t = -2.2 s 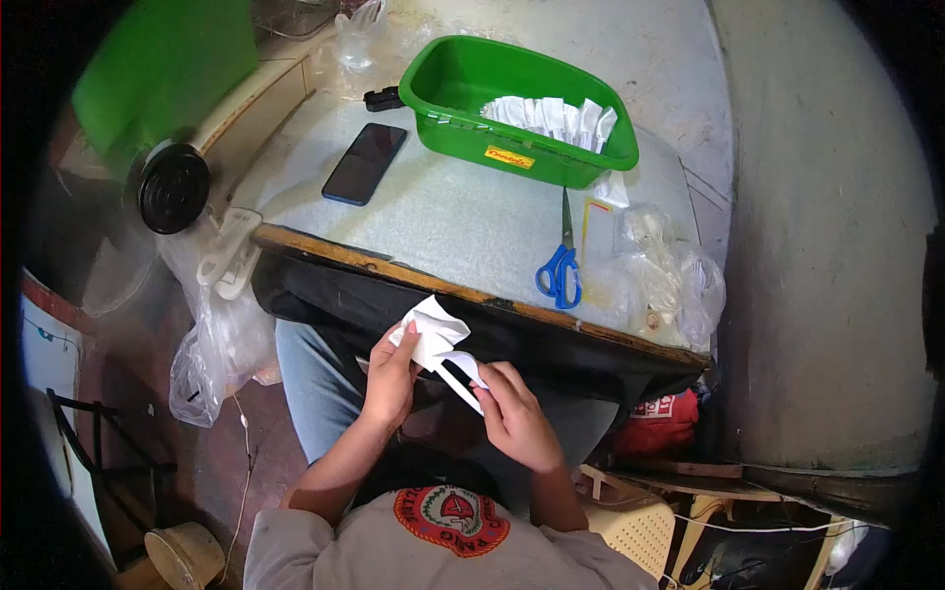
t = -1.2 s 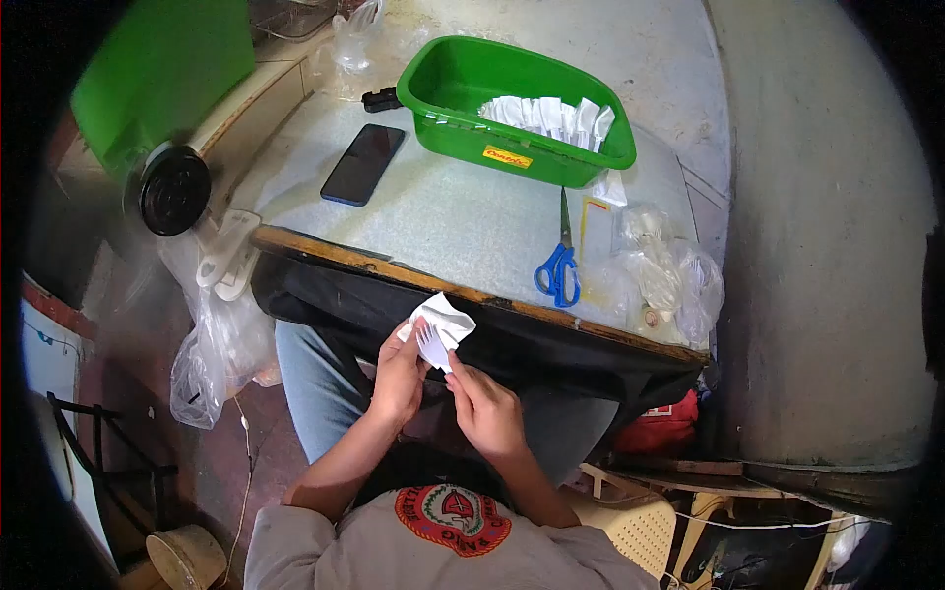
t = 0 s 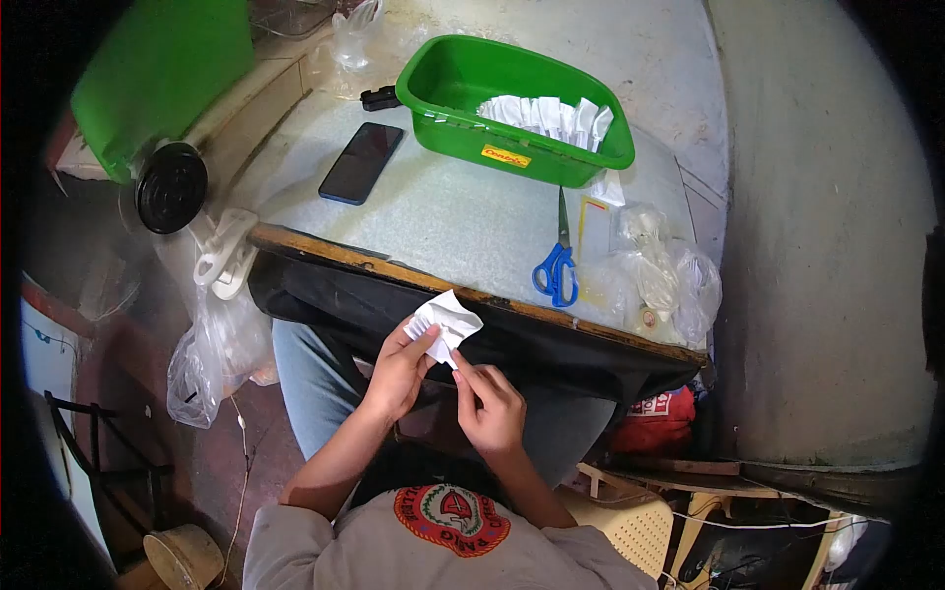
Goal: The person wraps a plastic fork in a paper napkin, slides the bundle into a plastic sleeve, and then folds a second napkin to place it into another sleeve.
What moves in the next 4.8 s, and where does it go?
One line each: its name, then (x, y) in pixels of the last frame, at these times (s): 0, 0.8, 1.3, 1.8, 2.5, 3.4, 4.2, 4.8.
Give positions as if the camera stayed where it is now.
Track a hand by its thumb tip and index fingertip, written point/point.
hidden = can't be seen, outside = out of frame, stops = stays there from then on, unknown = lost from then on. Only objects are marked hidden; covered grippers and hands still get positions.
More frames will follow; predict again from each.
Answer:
white paper napkin: (446, 323) (442, 332) (450, 340) (444, 340) (437, 345) (431, 345) (422, 335) (431, 334)
white plastic fork and spoon: (443, 353) (446, 361) (460, 371) (455, 374) (449, 380) (445, 384) (439, 375) (437, 382)
left hand: (432, 326)/(443, 312) (443, 340)/(452, 310) (438, 347)/(458, 304) (439, 330)/(464, 305) (435, 337)/(454, 297) (435, 337)/(473, 325) (452, 320)/(461, 320) (455, 327)/(472, 320)
right hand: (461, 375)/(458, 350) (458, 376)/(450, 363) (471, 373)/(451, 372) (468, 373)/(441, 382) (462, 376)/(435, 391) (457, 379)/(433, 395) (439, 391)/(426, 387) (443, 394)/(430, 386)

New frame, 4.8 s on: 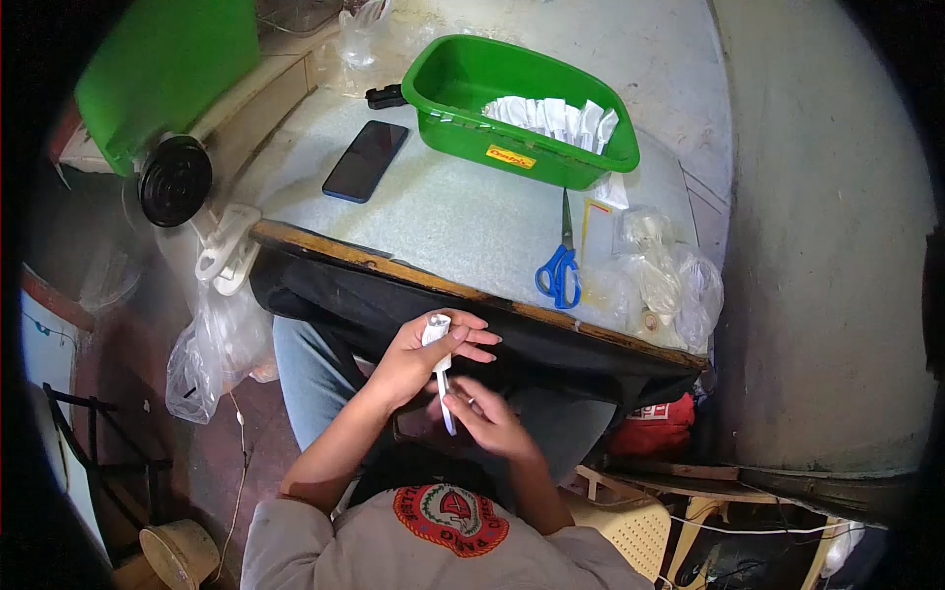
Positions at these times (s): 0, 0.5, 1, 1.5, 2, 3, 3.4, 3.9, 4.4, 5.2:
white paper napkin: (437, 336) (457, 354) (468, 358) (470, 354) (477, 349) (475, 346) (475, 345) (487, 349) (497, 347) (625, 314)
white plastic fork and spoon: (443, 385) (433, 402) (433, 393) (438, 381) (448, 374) (447, 372) (448, 370) hidden hidden (584, 334)
left hand: (462, 329)/(479, 323) (470, 364)/(485, 333) (470, 393)/(494, 358) (469, 378)/(461, 322) (471, 357)/(480, 337) (466, 354)/(476, 351) (467, 355)/(477, 346) (477, 359)/(488, 347) (486, 358)/(492, 349) (530, 313)/(543, 295)
right hand: (448, 396)/(435, 388) (472, 373)/(450, 353) (501, 347)/(496, 338) (503, 346)/(502, 337) (499, 343)/(498, 334) (502, 341)/(510, 333) (503, 344)/(507, 318) (487, 351)/(487, 333) (493, 352)/(484, 336) (630, 311)/(630, 289)

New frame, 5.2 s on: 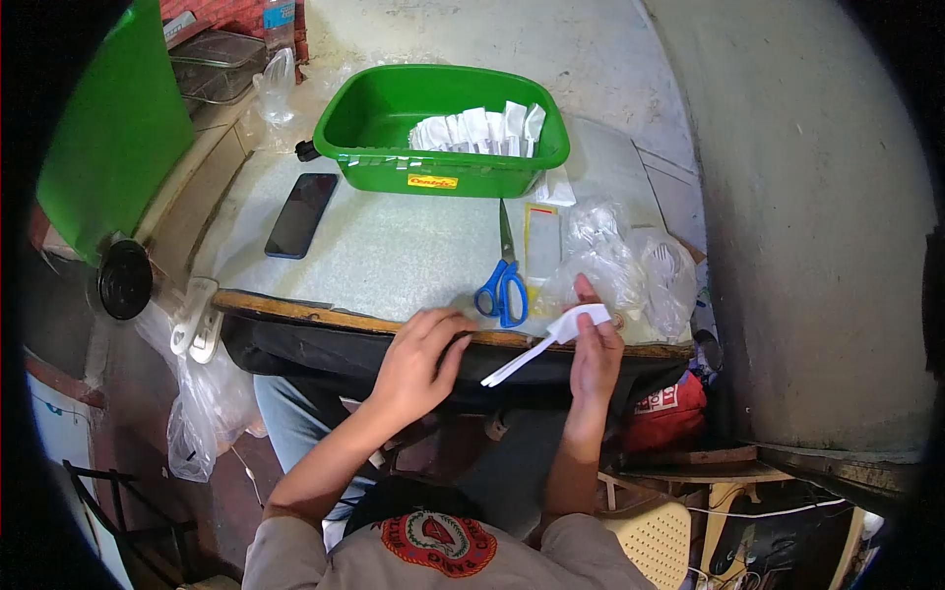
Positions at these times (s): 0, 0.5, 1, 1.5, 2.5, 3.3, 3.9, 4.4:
white paper napkin: (579, 320) (601, 322) (597, 322) (594, 321) (541, 287) (546, 281) (575, 352) (458, 430)
white plastic fork and spoon: (537, 350) (560, 349) (558, 347) (556, 347) (526, 331) (530, 323) (564, 405) (454, 463)
clear plastic sleeve: (543, 251) (543, 251) (545, 256) (543, 254) (547, 244) (542, 156) (448, 384) (430, 413)
left hand: (460, 342)/(469, 321) (538, 295)/(547, 276) (542, 275)/(541, 271) (532, 254)/(533, 247) (534, 237)/(527, 234) (501, 108)/(500, 114) (407, 345)/(408, 344) (420, 375)/(424, 362)
right hand: (583, 316)/(581, 292) (606, 317)/(602, 291) (602, 317)/(602, 291) (598, 318)/(596, 296) (540, 285)/(531, 273) (546, 274)/(536, 263) (577, 338)/(557, 332) (455, 429)/(444, 424)

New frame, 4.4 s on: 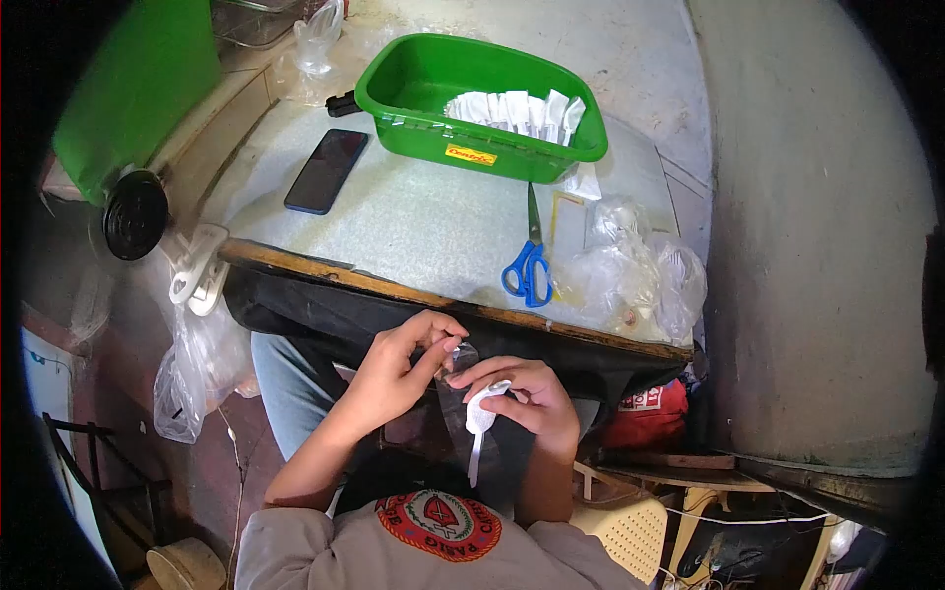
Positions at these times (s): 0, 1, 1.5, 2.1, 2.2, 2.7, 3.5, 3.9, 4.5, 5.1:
white paper napkin: (484, 406) (475, 403) (471, 404) (456, 403) (457, 402) (459, 403) (457, 402) stops
white plastic fork and spoon: (477, 438) (466, 437) (463, 436) (451, 432) (451, 430) (452, 430) (451, 430) (448, 426) stops
clear plastic sleeve: (456, 386) (451, 394) (448, 385) (438, 379) (442, 377) (440, 377) (443, 369) (442, 362) (438, 367) (437, 369)
left hand: (451, 347)/(455, 334) (447, 369)/(446, 348) (445, 363)/(457, 357) (434, 356)/(437, 341) (436, 357)/(439, 342) (428, 353)/(432, 347) (429, 355)/(427, 339) (423, 354)/(422, 340) (422, 359)/(425, 347) (423, 364)/(426, 353)
right hand: (482, 405)/(470, 398) (473, 398)/(462, 390) (471, 400)/(460, 391) (459, 398)/(447, 388) (456, 398)/(447, 387) (460, 397)/(450, 387) (458, 397)/(449, 388) (455, 393)/(447, 384) stops

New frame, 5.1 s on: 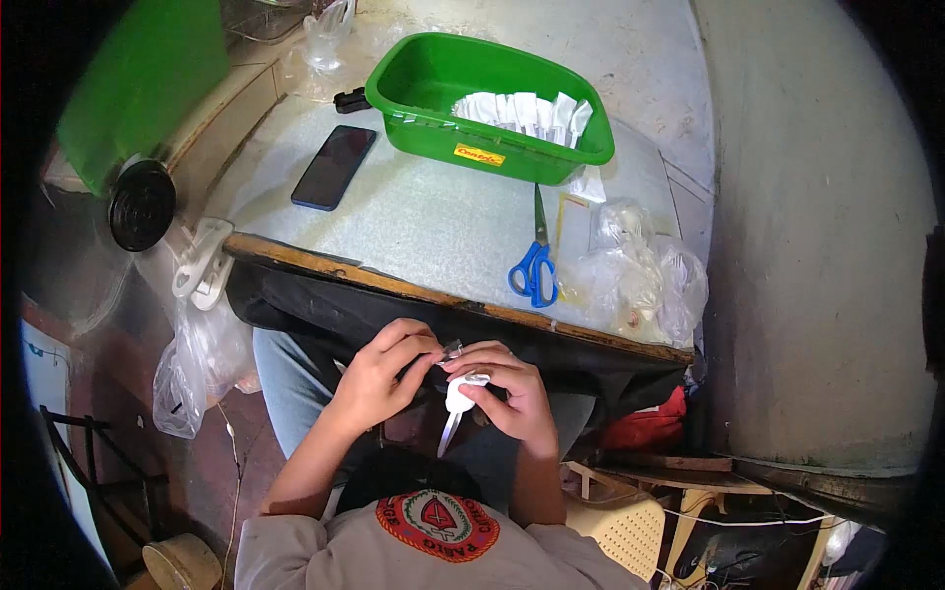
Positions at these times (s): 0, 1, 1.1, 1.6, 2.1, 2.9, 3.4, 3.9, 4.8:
white paper napkin: (462, 392) (530, 297) (527, 300) (525, 308) (539, 306) (530, 307) (542, 309) stops
white plastic fork and spoon: (453, 420) (510, 355) (508, 360) (508, 364) (513, 359) (507, 356) (507, 354) (497, 351) (501, 342)
clear plastic sleeve: (446, 366) (461, 444) (464, 446) (458, 445) (448, 439) (423, 446) (423, 436) (429, 418) (429, 408)
left hand: (431, 361)/(434, 350) (463, 426)/(469, 419) (467, 429)/(473, 422) (474, 429)/(479, 420) (469, 415)/(472, 406) (469, 413)/(469, 403) (460, 401)/(467, 369) (456, 381)/(465, 364) (456, 374)/(462, 357)
right hand: (463, 387)/(454, 376) (541, 288)/(515, 287) (539, 294)/(512, 290) (534, 302)/(510, 298) (554, 301)/(528, 294) (544, 300)/(519, 295) (556, 302)/(534, 291) (546, 305)/(528, 298) (552, 309)/(541, 295)

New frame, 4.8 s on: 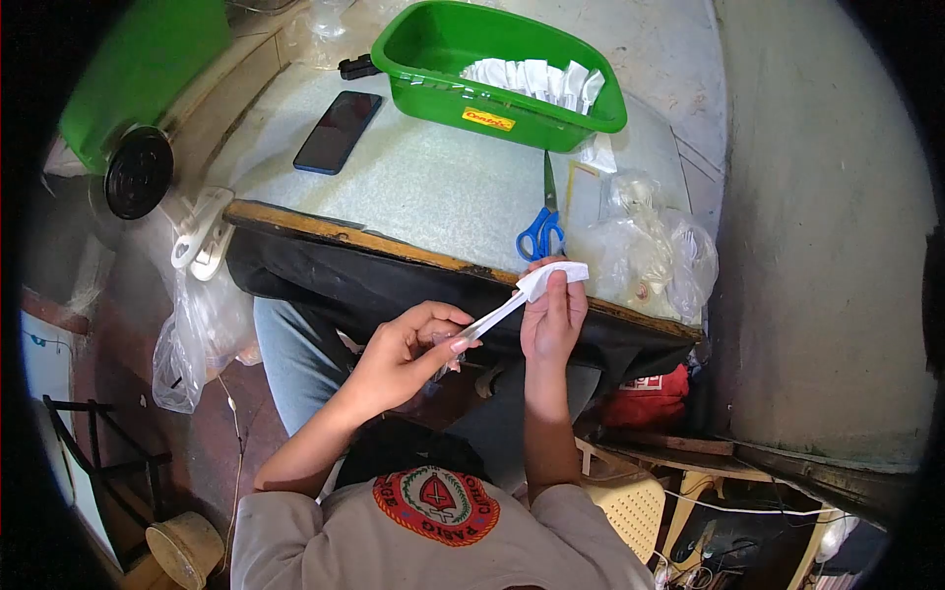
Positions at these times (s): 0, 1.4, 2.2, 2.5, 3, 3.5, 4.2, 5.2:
white paper napkin: (549, 277) (551, 283) (558, 292) (559, 299) (544, 297) (541, 295) (539, 299) (525, 305)
white plastic fork and spoon: (508, 308) (502, 308) (504, 313) (504, 315) (494, 316) (489, 313) (488, 312) (477, 312)
clear plastic sleeve: (433, 376) (421, 358) (418, 356) (396, 355) (409, 348) (410, 342) (415, 333) (432, 324)
left hand: (461, 341)/(467, 323) (458, 337)/(455, 298) (462, 343)/(454, 320) (457, 342)/(454, 326) (463, 342)/(462, 319) (472, 338)/(473, 303) (471, 328)/(466, 318) (472, 319)/(472, 302)
right hand: (562, 275)/(550, 260) (563, 280)/(547, 268) (569, 289)/(555, 275) (574, 297)/(561, 281) (554, 293)/(543, 277) (550, 290)/(536, 278) (547, 294)/(539, 280) (534, 303)/(528, 289)

